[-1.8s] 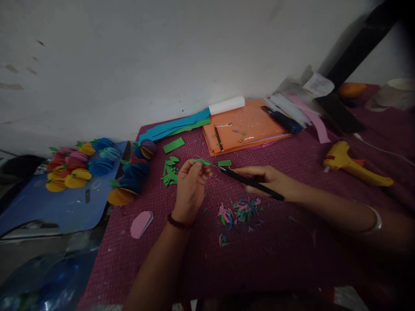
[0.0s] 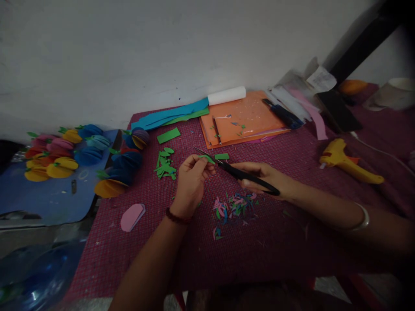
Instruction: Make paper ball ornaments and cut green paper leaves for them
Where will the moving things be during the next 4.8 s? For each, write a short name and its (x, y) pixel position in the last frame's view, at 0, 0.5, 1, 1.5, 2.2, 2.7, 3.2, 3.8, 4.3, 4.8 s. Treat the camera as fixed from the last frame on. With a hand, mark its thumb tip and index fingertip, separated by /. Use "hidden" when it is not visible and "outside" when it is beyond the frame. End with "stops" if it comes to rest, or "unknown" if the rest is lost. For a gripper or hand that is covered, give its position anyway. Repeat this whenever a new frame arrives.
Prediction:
black-handled scissors: (237, 173) (236, 172) (237, 173) (237, 173) (237, 173) (251, 158) (272, 157) (280, 157) stops
green paper leaf: (207, 158) (206, 159) (208, 160) (207, 161) (206, 160) (190, 154) (170, 150) (231, 161) (236, 171) (234, 173)
left hand: (209, 157)/(203, 165) (207, 159)/(201, 165) (209, 160)/(202, 164) (208, 160)/(202, 166) (205, 159)/(200, 165) (194, 154)/(187, 157) (173, 156)/(164, 157) (231, 171)/(230, 152) (240, 179)/(237, 162) (239, 179)/(236, 163)
right hand: (238, 185)/(223, 168) (241, 184)/(225, 168) (240, 184)/(225, 170) (240, 184)/(225, 169) (242, 186)/(226, 170) (260, 170)/(247, 153) (283, 167)/(277, 151) (243, 166)/(233, 160) (237, 171)/(231, 168) (236, 168)/(231, 171)

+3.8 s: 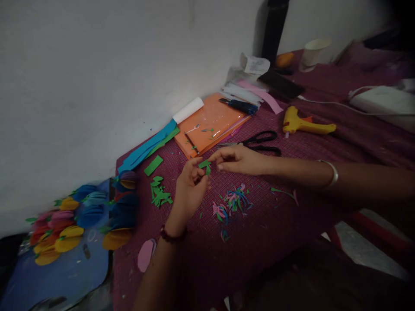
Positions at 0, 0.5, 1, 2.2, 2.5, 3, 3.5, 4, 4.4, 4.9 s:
green paper leaf: (207, 168) (215, 175) (215, 177) (192, 170) hidden hidden hidden hidden hidden hidden
small green paper piece: (203, 163) (203, 163) (203, 163) (203, 163) (203, 163) (207, 165) (212, 168) (216, 173) (217, 173) (215, 167)
left hand: (211, 177)/(204, 162) (220, 181)/(215, 166) (220, 181)/(215, 167) (191, 175)/(189, 181) (166, 177)/(164, 175) (202, 161)/(205, 163) (215, 169)/(212, 173) (212, 180)/(217, 176) (213, 180)/(219, 176) (209, 171)/(210, 169)
right hand: (218, 169)/(210, 166) (215, 175)/(210, 175) (213, 173)/(212, 176) (217, 159)/(216, 161) (220, 161)/(218, 163) (222, 162)/(219, 165) (217, 169)/(218, 166) (218, 167)/(220, 173) (218, 168)/(222, 174) (217, 165)/(222, 168)

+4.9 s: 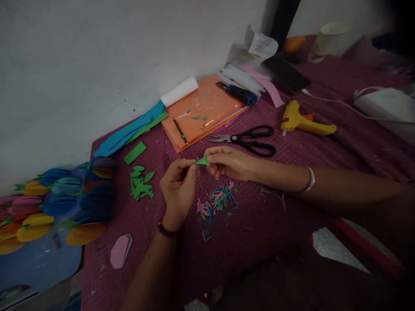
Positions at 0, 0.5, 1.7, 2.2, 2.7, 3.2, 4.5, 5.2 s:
small green paper piece: (202, 162) (201, 164) (200, 110) (188, 130) (189, 137) (201, 183) (201, 190) (205, 192)
left hand: (195, 166)/(196, 165) (191, 160)/(195, 166) (189, 163)/(192, 167) (195, 150)/(194, 153) (193, 141)/(189, 144) (200, 188)/(193, 186) (193, 184)/(207, 197) (201, 188)/(207, 204)
right hand: (204, 160)/(210, 164) (206, 164)/(211, 167) (185, 111)/(196, 123) (183, 124)/(187, 126) (186, 127)/(195, 131) (203, 185)/(204, 182) (210, 189)/(209, 190) (201, 188)/(208, 193)

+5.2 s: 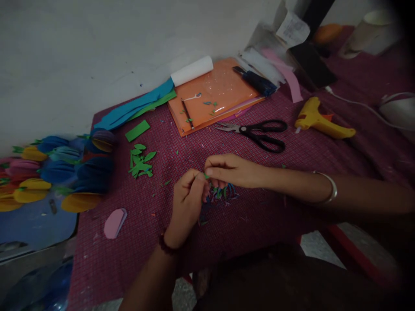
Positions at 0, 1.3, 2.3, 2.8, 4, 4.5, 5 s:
black-handled scissors: (253, 132) (253, 132) (255, 133) (228, 151) (214, 154) stops
small green paper piece: (207, 177) (201, 168) (170, 170) (155, 169) (170, 136) stops
left hand: (203, 174)/(207, 190) (192, 165)/(203, 176) (176, 171)/(175, 175) (162, 170)/(156, 174) (176, 135)/(170, 142) (175, 132)/(171, 141) (173, 132)/(171, 141)
right hand: (204, 173)/(210, 179) (214, 166)/(211, 173) (266, 142)/(258, 126) (231, 174)/(215, 145) (219, 167)/(203, 156) (220, 167)/(204, 155) (220, 165)/(208, 160)

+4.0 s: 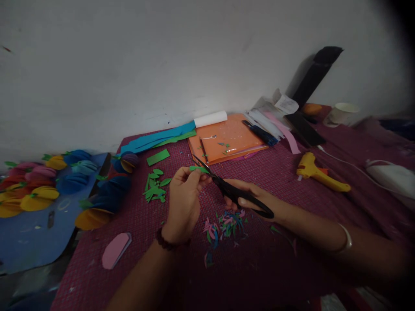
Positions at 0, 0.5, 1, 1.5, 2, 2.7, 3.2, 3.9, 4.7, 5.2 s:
left hand: (203, 169)/(196, 174) (203, 168)/(197, 174) (200, 167)/(197, 173) (201, 167)/(196, 172) (200, 167)/(196, 172) (210, 173)/(206, 179) (206, 172)/(202, 178) stops

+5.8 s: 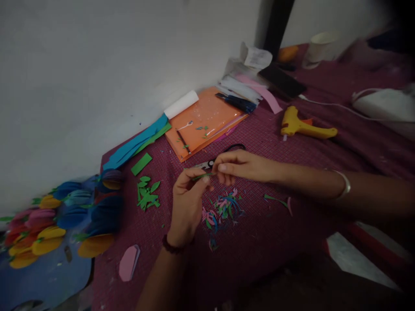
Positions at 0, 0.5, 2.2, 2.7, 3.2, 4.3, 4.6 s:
small green paper piece: (207, 175) (215, 176) (193, 134) (191, 137) hidden (191, 137) (191, 138)
dark pencil: hidden hidden (181, 137) (178, 131) hidden (201, 116) (202, 118)
left hand: (210, 177)/(205, 175) (219, 180)/(212, 180) (183, 152)/(186, 155) (196, 148)/(198, 142) (200, 153)/(198, 143) (196, 151)/(196, 143) (196, 151)/(196, 143)
right hand: (217, 167)/(217, 176) (215, 178)/(218, 180) (194, 127)/(193, 126) (190, 131)/(186, 129) unknown

